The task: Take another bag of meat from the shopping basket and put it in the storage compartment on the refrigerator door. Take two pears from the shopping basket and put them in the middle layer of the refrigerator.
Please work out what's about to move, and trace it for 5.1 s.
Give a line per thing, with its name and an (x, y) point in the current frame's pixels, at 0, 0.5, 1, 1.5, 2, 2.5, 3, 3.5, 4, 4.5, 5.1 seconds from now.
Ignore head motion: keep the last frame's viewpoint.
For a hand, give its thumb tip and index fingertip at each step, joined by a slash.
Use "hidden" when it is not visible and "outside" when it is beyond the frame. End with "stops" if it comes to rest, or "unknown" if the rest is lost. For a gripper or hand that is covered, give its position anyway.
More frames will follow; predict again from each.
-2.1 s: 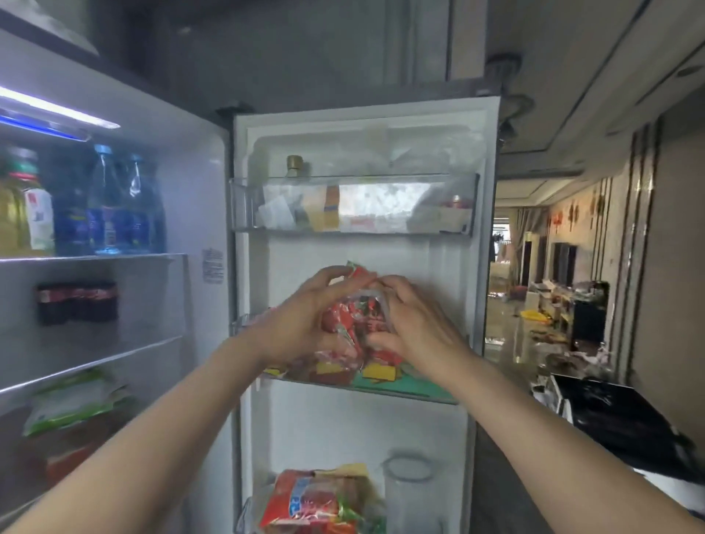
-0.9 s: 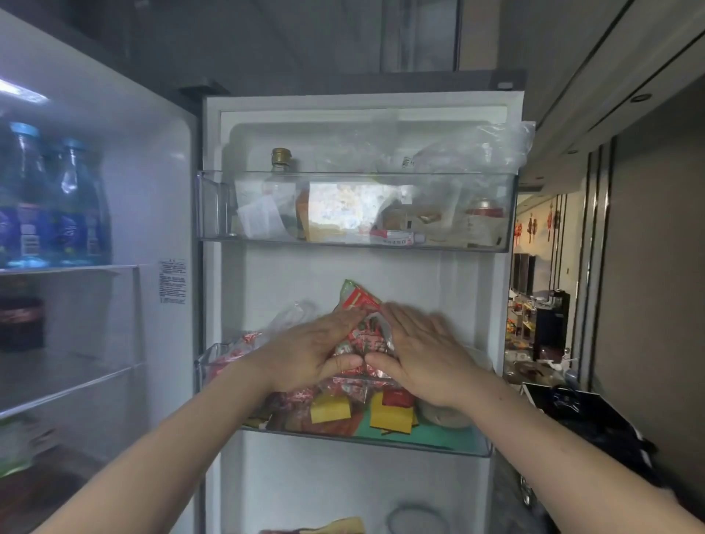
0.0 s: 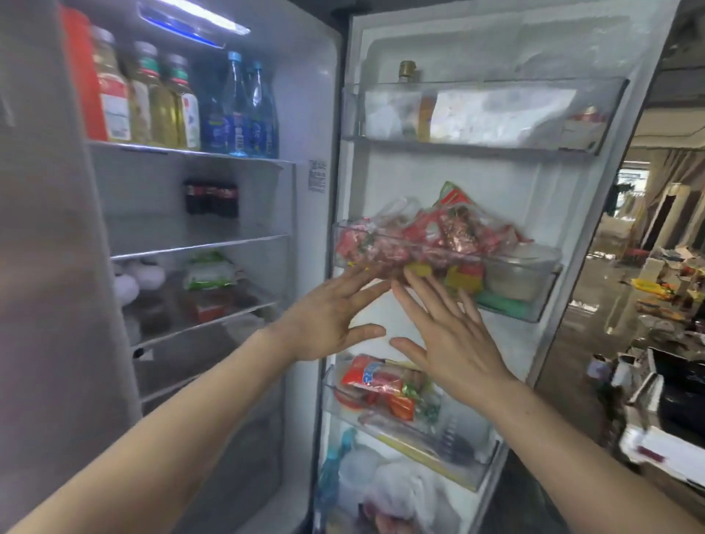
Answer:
round golden pear: hidden outside outside outside outside outside outside outside outside outside (212, 393)
round golden pear: hidden outside outside outside outside outside outside outside outside outside (287, 377)
left hand: (383, 327)/(390, 279) outside outside outside outside outside outside outside outside outside (235, 441)/(225, 348)
right hand: (393, 337)/(399, 284) outside outside outside outside outside outside outside outside outside (271, 422)/(273, 341)

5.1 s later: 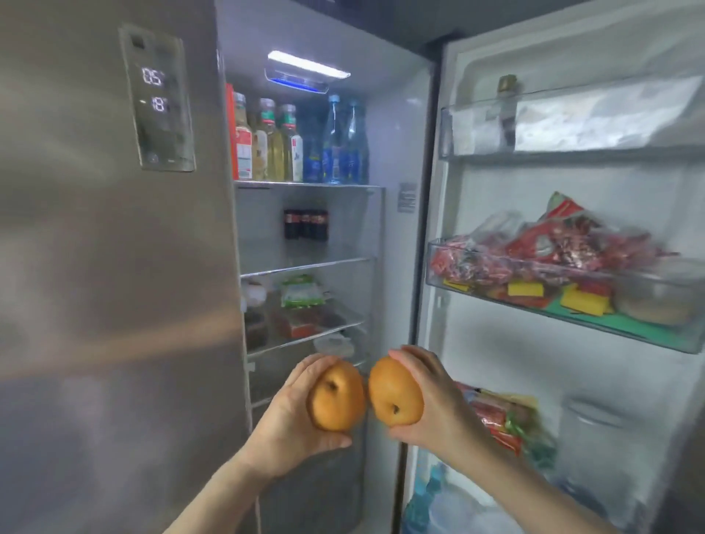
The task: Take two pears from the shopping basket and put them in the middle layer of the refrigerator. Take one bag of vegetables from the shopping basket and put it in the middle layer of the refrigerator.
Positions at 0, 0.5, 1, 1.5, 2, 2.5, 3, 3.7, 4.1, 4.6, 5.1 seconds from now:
round golden pear: (336, 396) (333, 266) (297, 241) (283, 238) (261, 219) (237, 230) (236, 235) (238, 233) (235, 238) stops
round golden pear: (395, 391) (368, 268) (321, 241) (305, 239) (273, 232) (258, 235) (261, 236) (266, 235) stops
left hand: (354, 448)/(344, 356) (348, 296)/(330, 244) (315, 261)/(289, 222) (301, 253)/(271, 218) (280, 225)/(274, 217) (252, 238)/(229, 225) (249, 239)/(221, 222) (252, 240)/(226, 224) (284, 246)/(256, 227) (307, 309)/(281, 282) outside
right hand: (384, 434)/(385, 352) (358, 297)/(367, 240) (311, 261)/(323, 218) (296, 254)/(310, 218) (262, 234)/(275, 220) (252, 235)/(256, 234) (254, 234)/(268, 222) (259, 240)/(278, 219) (277, 249)/(297, 223) (298, 315)/(319, 276) outside/(245, 514)

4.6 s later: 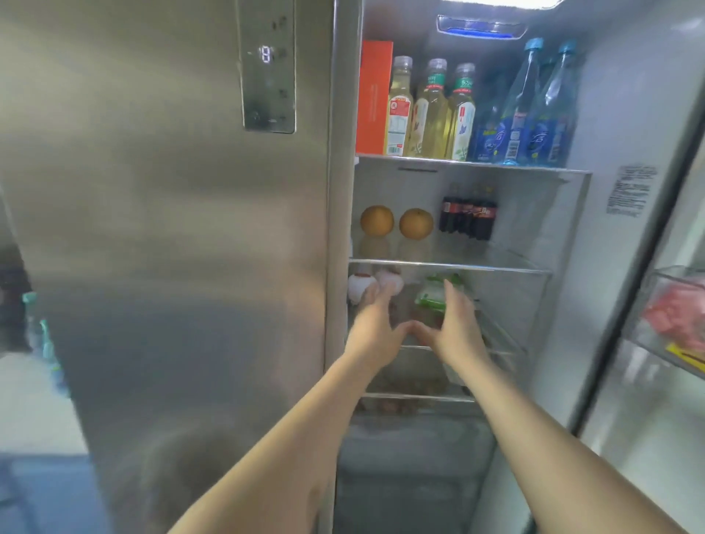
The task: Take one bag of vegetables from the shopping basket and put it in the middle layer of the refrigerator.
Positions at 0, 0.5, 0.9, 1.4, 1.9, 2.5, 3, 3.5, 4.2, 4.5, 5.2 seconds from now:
left hand: (413, 318)/(393, 277) outside outside outside outside outside outside outside outside outside outside
right hand: (403, 322)/(445, 281) outside/(268, 520) outside outside outside outside outside outside outside outside outside

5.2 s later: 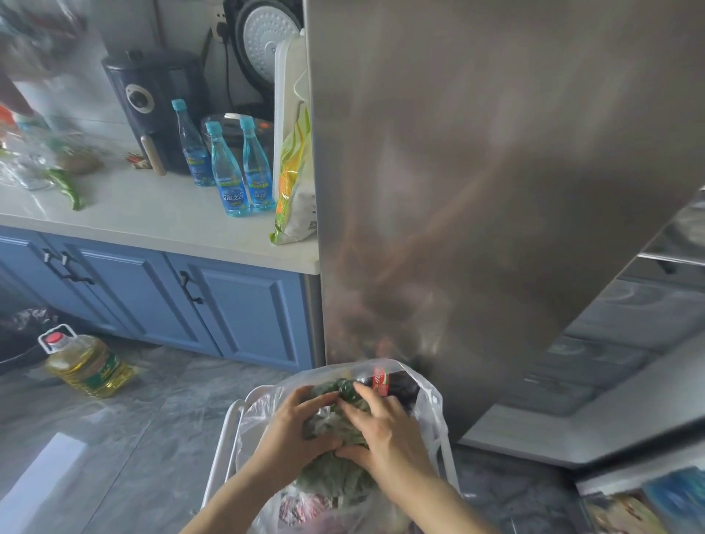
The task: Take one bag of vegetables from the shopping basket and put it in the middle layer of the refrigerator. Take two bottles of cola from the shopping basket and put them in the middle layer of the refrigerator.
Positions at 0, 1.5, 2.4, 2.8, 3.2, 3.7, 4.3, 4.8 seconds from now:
clear bag of green vegetables: (336, 438) outside outside outside outside stops
left hand: (338, 443)/(340, 395) outside outside outside outside outside (366, 428)/(365, 380) (344, 440)/(341, 399)
right hand: (337, 445)/(336, 393) outside outside outside outside outside (405, 419)/(424, 360) (351, 418)/(363, 378)

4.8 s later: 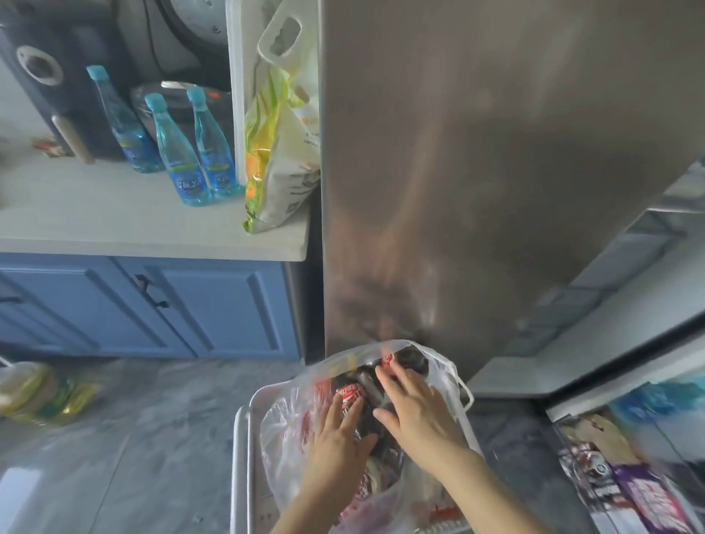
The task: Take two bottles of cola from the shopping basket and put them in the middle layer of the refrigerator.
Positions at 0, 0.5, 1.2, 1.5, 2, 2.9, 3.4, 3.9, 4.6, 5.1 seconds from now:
small cola bottle with yellow cap: (354, 404) (353, 399) (364, 411) (368, 427) (373, 440) hidden hidden outside outside outside
small cola bottle with yellow cap: (398, 361) (390, 367) (395, 375) (398, 428) (407, 440) hidden hidden outside outside outside
left hand: (371, 429)/(359, 389) (380, 406)/(351, 379) (396, 428)/(356, 386) (408, 461)/(363, 405) (400, 471)/(363, 419) unknown
right hand: (374, 407)/(378, 363) (383, 387)/(384, 347) (394, 386)/(395, 355) (387, 439)/(391, 383) (392, 459)/(401, 407) unknown

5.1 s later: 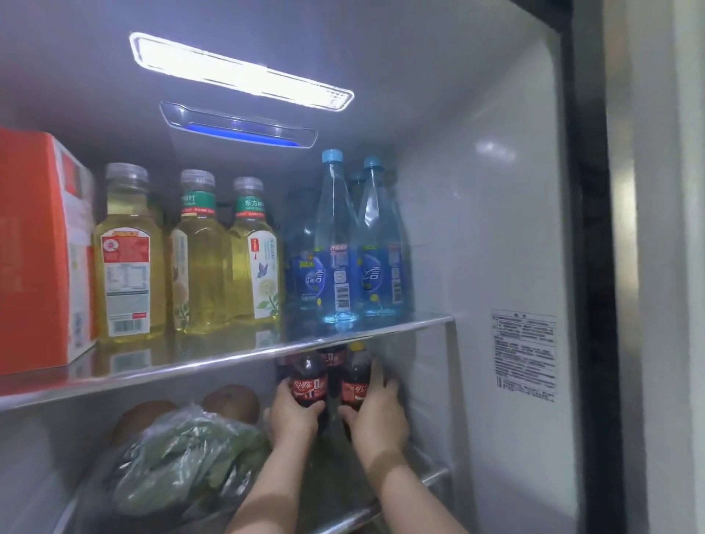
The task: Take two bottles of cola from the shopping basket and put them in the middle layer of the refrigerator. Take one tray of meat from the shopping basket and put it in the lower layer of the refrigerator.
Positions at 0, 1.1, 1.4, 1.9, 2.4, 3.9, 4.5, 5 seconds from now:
small cola bottle with yellow cap: (308, 390) (290, 410) (290, 410) (290, 410) hidden hidden hidden hidden
small cola bottle with yellow cap: (356, 391) (329, 413) (329, 413) (329, 413) hidden hidden hidden hidden
left hand: (324, 405)/(298, 381) (329, 519)/(287, 489) outside unknown
right hand: (343, 405)/(376, 358) outside/(395, 462) outside unknown

